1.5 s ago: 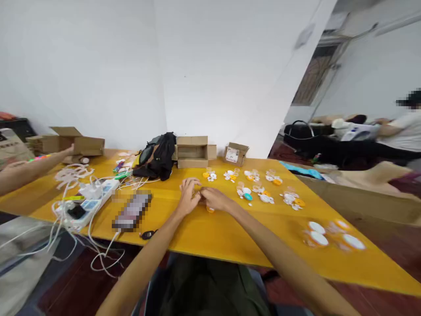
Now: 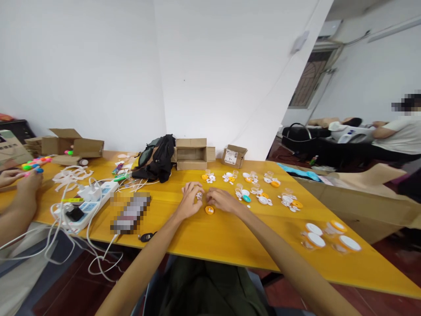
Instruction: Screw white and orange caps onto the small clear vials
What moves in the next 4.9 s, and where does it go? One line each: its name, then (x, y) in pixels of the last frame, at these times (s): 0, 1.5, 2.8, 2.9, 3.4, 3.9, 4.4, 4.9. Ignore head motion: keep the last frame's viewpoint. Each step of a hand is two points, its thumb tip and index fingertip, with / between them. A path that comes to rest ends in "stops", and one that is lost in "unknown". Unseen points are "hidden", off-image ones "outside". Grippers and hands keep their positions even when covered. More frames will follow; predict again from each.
left hand: (198, 200)/(205, 195) (209, 217)/(211, 207) (208, 213)/(207, 209) (208, 213)/(207, 209) (208, 213)/(208, 209) (208, 213)/(208, 208) (208, 214)/(207, 198) (207, 214)/(205, 203)

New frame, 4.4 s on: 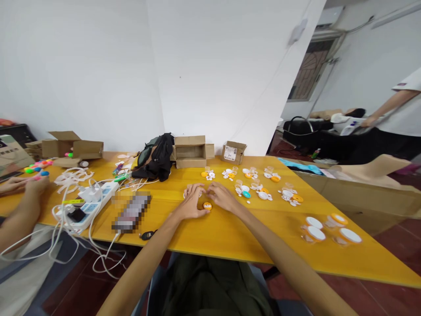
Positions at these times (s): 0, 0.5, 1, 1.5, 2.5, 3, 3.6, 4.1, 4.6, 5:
left hand: (208, 212)/(207, 195) (207, 212)/(205, 200) (207, 211)/(203, 194) (209, 209)/(207, 205) (208, 209)/(207, 206) (209, 209)/(207, 207) (210, 210)/(208, 206) (209, 209)/(209, 206) (209, 210)/(210, 205) (197, 198)/(201, 191)
right hand: (209, 195)/(206, 197) (209, 196)/(204, 200) (204, 197)/(201, 200) (211, 204)/(206, 208) (208, 203)/(207, 207) (209, 203)/(206, 206) (208, 204)/(207, 208) (217, 197)/(214, 195) (217, 198)/(213, 200) (211, 205)/(209, 200)

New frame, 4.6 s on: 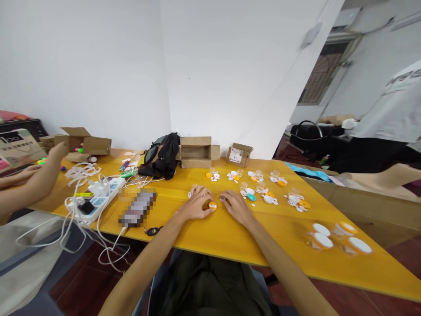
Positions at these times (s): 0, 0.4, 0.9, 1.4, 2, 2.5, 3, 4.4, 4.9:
white round cap: hidden hidden (192, 195) (191, 193) (205, 190) (210, 195) (212, 199) (213, 202) (213, 203)
left hand: (213, 211)/(214, 206) (201, 198)/(206, 191) (193, 198)/(190, 184) (191, 196)/(190, 188) (207, 190)/(206, 193) (212, 197)/(214, 196) (215, 200)/(217, 204) (215, 211)/(215, 198) (215, 210)/(214, 200)
right hand: (221, 199)/(217, 200) (215, 206)/(213, 201) (213, 209)/(213, 207) (212, 209)/(212, 207) (210, 211)/(212, 205) (211, 209)/(212, 204) (216, 198)/(212, 198) (215, 205)/(215, 208) (213, 206)/(209, 208)

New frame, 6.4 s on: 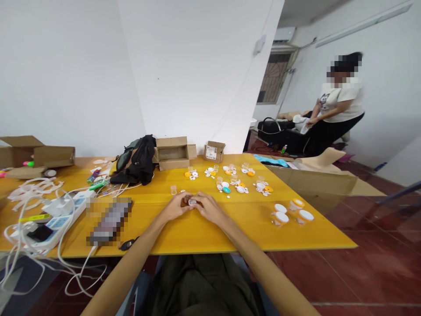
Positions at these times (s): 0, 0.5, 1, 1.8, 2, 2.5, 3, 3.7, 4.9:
right hand: (192, 204)/(188, 206) (192, 204)/(188, 204) (192, 205)/(190, 203) (191, 203)/(191, 201) (192, 202)/(192, 201) (192, 202)/(192, 201) (190, 201)/(191, 201) (191, 202)/(192, 201) (203, 190)/(203, 195)

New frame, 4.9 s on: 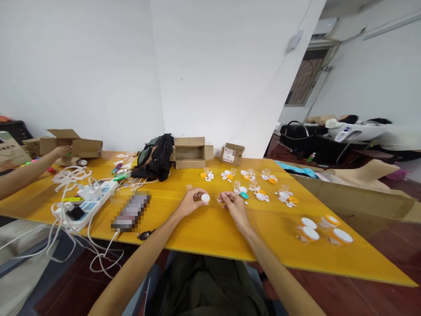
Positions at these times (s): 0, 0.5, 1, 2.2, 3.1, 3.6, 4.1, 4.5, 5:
left hand: (208, 204)/(208, 196) (206, 207)/(210, 199) (205, 204)/(209, 198) (207, 202)/(208, 200) (204, 203)/(207, 195) (191, 197)/(203, 195) (194, 195)/(202, 195) stops
right hand: (220, 192)/(219, 197) (219, 202)/(215, 201) (218, 201)/(212, 199) (207, 202)/(205, 201) (211, 199)/(210, 198) (212, 198)/(210, 196) (212, 195)/(211, 192) (213, 195)/(214, 193) (213, 195)/(214, 194)

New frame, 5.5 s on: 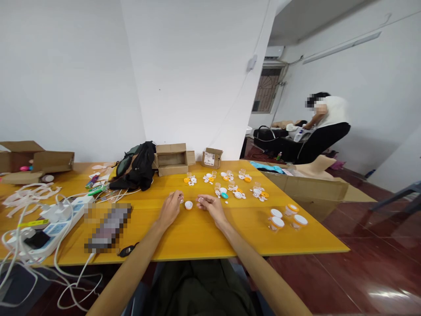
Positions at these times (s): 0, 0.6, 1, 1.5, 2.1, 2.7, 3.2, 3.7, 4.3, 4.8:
white perforated disc: hidden hidden hidden hidden (181, 203) (181, 203) (181, 203) (190, 194) stops
small white plastic insert: (180, 198) (181, 197) (183, 196) (184, 198) (174, 193) (174, 191) (173, 192) (180, 193) (186, 198) (186, 197)
left hand: (179, 197)/(184, 199) (181, 197)/(187, 196) (183, 199)/(188, 194) (186, 200)/(186, 197) (178, 192)/(179, 191) (176, 191)/(178, 188) (175, 192)/(177, 188) (179, 195)/(184, 189) (188, 201)/(190, 196) (187, 197)/(190, 195)
right hand: (197, 199)/(196, 198) (197, 199)/(197, 198) (198, 196)/(197, 198) (199, 197)/(198, 196) (198, 197)/(197, 196) (181, 196)/(185, 199) (180, 207)/(182, 205) (184, 199)/(189, 200) (188, 197)/(189, 198) (189, 195)/(191, 197)

